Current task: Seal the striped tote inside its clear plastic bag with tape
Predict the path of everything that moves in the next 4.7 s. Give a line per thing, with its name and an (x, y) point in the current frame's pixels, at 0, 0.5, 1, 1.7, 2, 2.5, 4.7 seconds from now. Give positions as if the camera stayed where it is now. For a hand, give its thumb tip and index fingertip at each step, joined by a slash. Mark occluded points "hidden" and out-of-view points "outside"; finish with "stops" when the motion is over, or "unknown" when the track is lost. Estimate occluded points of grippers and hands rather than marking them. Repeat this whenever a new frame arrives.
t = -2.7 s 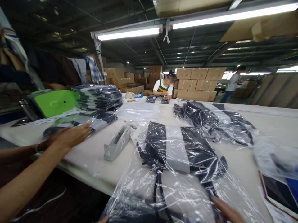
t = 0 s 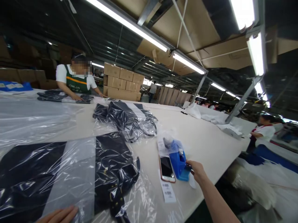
navy striped tote in clear plastic bag: hidden hidden hidden (66, 198) (73, 193) (75, 193) hidden
strip of clear tape: hidden (189, 174) (187, 180) (73, 205) (81, 201) hidden hidden
right hand: (186, 155)/(186, 159) (189, 176)/(189, 179) (189, 184)/(188, 186) (77, 208)/(83, 216) (87, 198)/(86, 202) (95, 184)/(95, 185) (184, 181)/(184, 182)

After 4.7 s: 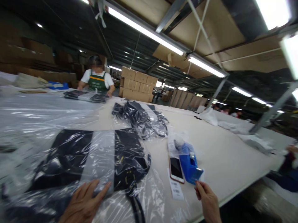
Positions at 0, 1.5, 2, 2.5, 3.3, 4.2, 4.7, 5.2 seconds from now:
navy striped tote in clear plastic bag: hidden (103, 168) (99, 172) (101, 181) (95, 186) (97, 182) (96, 182) (99, 179)
strip of clear tape: (197, 179) (92, 180) hidden hidden hidden hidden hidden hidden
right hand: (197, 182)/(196, 184) (94, 181)/(94, 182) (153, 205)/(152, 198) outside unknown

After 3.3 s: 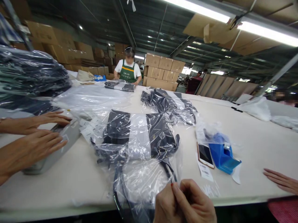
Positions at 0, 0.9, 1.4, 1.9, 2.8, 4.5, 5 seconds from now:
strip of clear tape: hidden hidden hidden hidden hidden (236, 159) (235, 167)
left hand: (178, 192)/(181, 194) (144, 165)/(148, 173) (146, 169)/(147, 170) (137, 161)/(138, 168) (134, 155)/(136, 156) unknown

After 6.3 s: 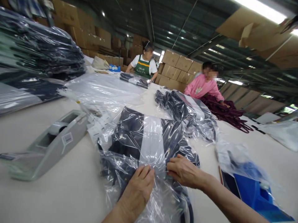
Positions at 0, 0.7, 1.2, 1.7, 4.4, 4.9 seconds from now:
strip of clear tape: hidden hidden hidden hidden (291, 217) (279, 222)
right hand: (169, 172)/(172, 175) (176, 159)/(174, 159) unknown

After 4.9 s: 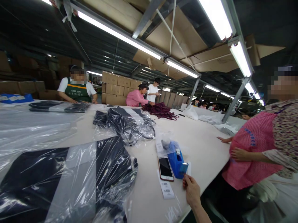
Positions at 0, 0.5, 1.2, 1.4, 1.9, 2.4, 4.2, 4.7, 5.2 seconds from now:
navy striped tote in clear plastic bag: hidden (71, 201) (75, 202) (76, 200) (79, 197) (76, 201) (74, 207) (75, 205) (73, 208)
strip of clear tape: (185, 172) (157, 192) outside outside outside outside hidden hidden hidden
right hand: (185, 173)/(185, 176) (158, 200)/(158, 200) outside outside outside outside unknown

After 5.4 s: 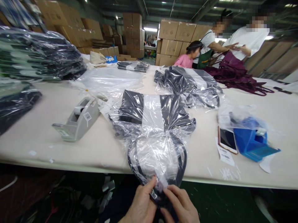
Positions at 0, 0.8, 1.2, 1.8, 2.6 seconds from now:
left hand: (157, 175)/(161, 177) (161, 188)/(162, 184) (161, 186)/(161, 178) (162, 181)/(162, 180) (163, 182)/(163, 181)
right hand: (165, 205)/(164, 191) (171, 201)/(170, 189) (168, 202)/(172, 191) (166, 194)/(168, 185) (170, 186)/(172, 179)

